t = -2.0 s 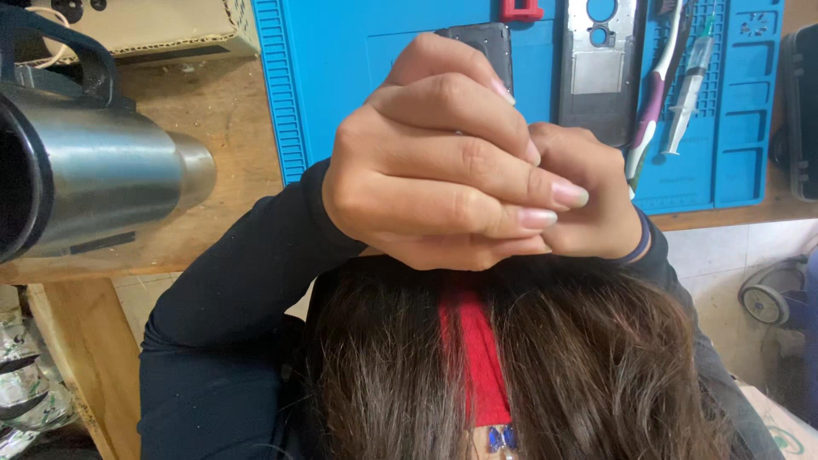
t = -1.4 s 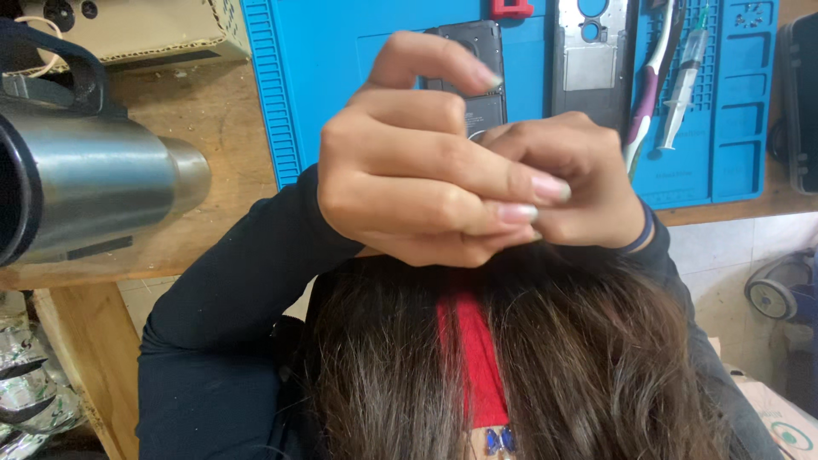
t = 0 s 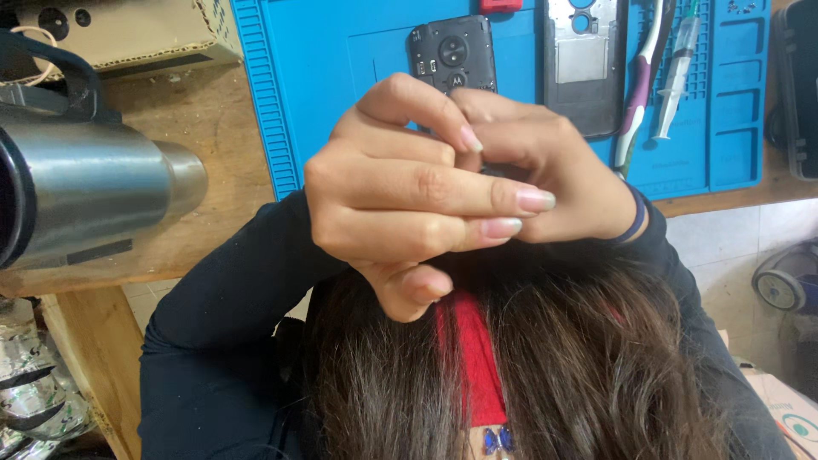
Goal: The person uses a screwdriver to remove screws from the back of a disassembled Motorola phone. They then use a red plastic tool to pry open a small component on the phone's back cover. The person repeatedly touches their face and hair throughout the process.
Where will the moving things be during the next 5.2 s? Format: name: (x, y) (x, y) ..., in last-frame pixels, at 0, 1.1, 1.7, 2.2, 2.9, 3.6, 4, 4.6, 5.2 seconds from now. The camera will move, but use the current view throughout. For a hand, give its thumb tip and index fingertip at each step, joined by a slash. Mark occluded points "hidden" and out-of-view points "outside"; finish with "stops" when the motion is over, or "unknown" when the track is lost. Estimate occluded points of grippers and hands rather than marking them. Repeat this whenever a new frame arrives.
left hand: (437, 280)/(517, 220) (468, 220)/(525, 219) (473, 201)/(531, 200) (458, 183)/(505, 199) (471, 172)/(492, 196) (471, 176)/(495, 208) (467, 200)/(500, 215) (456, 182)/(489, 204) (450, 182)/(490, 191)
right hand: (469, 215)/(482, 198) (467, 202)/(476, 172) (444, 199)/(479, 182) (476, 193)/(471, 145) (463, 190)/(507, 140) (585, 193)/(582, 117) (462, 213)/(477, 150) (456, 179)/(452, 173) (447, 178)/(471, 181)

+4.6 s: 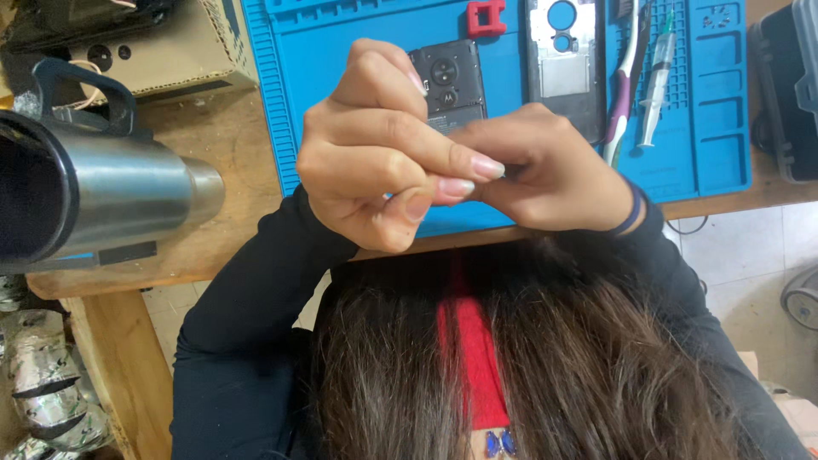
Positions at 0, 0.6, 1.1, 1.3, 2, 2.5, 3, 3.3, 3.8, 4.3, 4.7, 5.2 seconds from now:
red and black screwdriver: hidden hidden hidden hidden (591, 183) (525, 132) (526, 125) (525, 147) stops
red plastic magnetizer block: (486, 18) (486, 18) (486, 18) (486, 18) (486, 18) (486, 18) (486, 18) (488, 22) (577, 101) (572, 103) (568, 120) (556, 130)
left hand: (431, 175)/(464, 196) (424, 174)/(464, 186) (425, 167)/(460, 185) (431, 184)/(464, 192) (465, 154)/(469, 109) (491, 199)/(501, 175) (485, 87)/(485, 52) (485, 39)/outside (567, 109)/outside (578, 100)/(578, 73) (565, 98)/(563, 86) (567, 96)/(562, 110)
right hand: (443, 182)/(438, 176) (436, 181)/(455, 182) (437, 191)/(438, 187) (424, 203)/(474, 184) (582, 210)/(574, 193) (522, 170)/(510, 175) (536, 152)/(511, 164) (550, 148)/(521, 158) (562, 136)/(582, 67) (563, 126)/(601, 84) (557, 136)/(591, 103) (589, 122)/(595, 104)

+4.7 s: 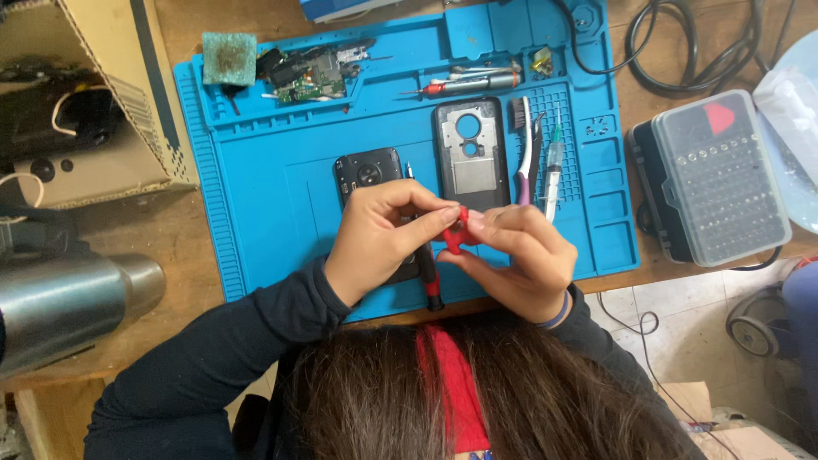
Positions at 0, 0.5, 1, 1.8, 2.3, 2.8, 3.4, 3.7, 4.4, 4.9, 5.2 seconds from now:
red plastic magnetizer block: (459, 230) (445, 242) (434, 264) (403, 186) (378, 140) (363, 123) (377, 72) (376, 80) (376, 93) stops
bunch of cotton swabs: (478, 72) (478, 72) (478, 72) (478, 72) (478, 72) hidden hidden hidden (471, 74) (471, 71) (463, 78)
left hand: (454, 213)/(454, 201) (458, 208)/(458, 217) (471, 243)/(466, 252) (400, 162)/(416, 144) (394, 168)/(371, 101) (380, 150)/(356, 67) (343, 109)/(301, 137) (341, 102)/(302, 128) (355, 115)/(317, 139) (363, 130)/(330, 148) (280, 174)/(334, 152)
right hand: (449, 246)/(470, 223) (463, 246)/(464, 234) (498, 249)/(493, 245) (616, 128)/(625, 97) (606, 121)/(628, 73) (382, 133)/(373, 60) (386, 61)/(384, 59) (386, 66)/(382, 64) (476, 87)/(467, 81) (489, 77)/(484, 77) (466, 272)/(438, 276)

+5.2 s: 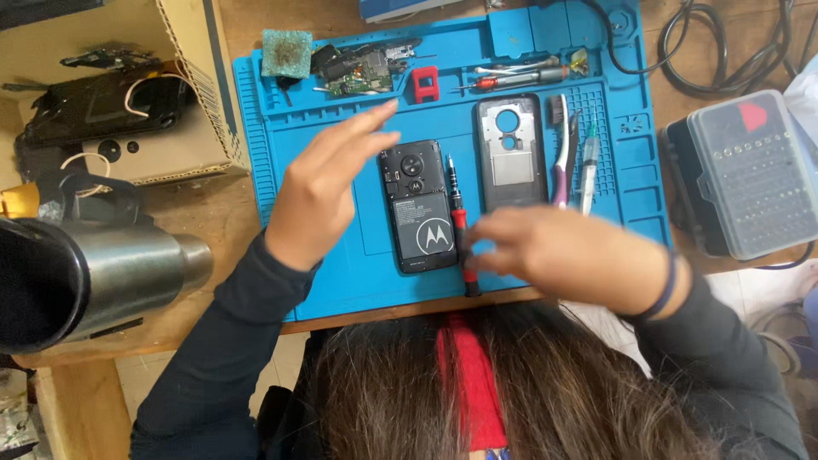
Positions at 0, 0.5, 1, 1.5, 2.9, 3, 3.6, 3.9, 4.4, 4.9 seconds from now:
red and black screwdriver: (460, 224) (408, 219) (326, 208) (312, 202) stops
black phone back cover: (511, 158) (511, 158) (513, 162) (497, 166) (415, 210) (418, 209) (425, 214) stops
left hand: (340, 155)/(395, 133) (428, 270)/(452, 255) (326, 237)/(364, 217) (411, 277)/(400, 235) (407, 277)/(395, 187) (410, 274)/(396, 169) (458, 321)/(485, 243) (456, 317)/(476, 258) (462, 302)/(477, 270) (464, 309)/(463, 281)
right hand: (509, 257)/(481, 260) (431, 328)/(422, 319) (489, 250)/(524, 230) (525, 249)/(539, 258) (452, 264)/(431, 160) (457, 271)/(426, 159) (303, 42)/outside outside (299, 38)/(278, 1) (298, 19)/outside

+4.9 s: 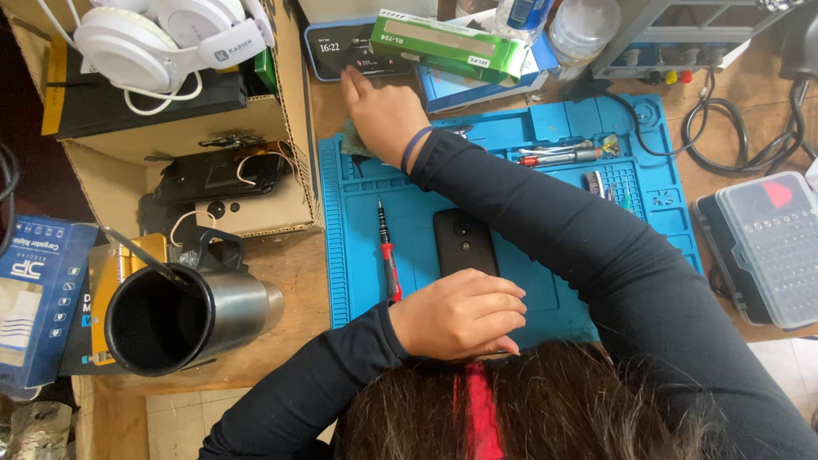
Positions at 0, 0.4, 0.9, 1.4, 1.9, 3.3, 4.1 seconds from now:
left hand: (519, 350)/(516, 324) (497, 321)/(478, 301) (457, 334)/(450, 213) (464, 335)/(456, 204) (463, 335)/(457, 207) (458, 335)/(448, 212) (451, 336)/(448, 213)
right hand: (372, 104)/(343, 68) (423, 171)/(370, 126) (511, 328)/(510, 215) (508, 334)/(500, 215) (507, 335)/(488, 232) (508, 325)/(478, 221) (507, 324)/(476, 203)

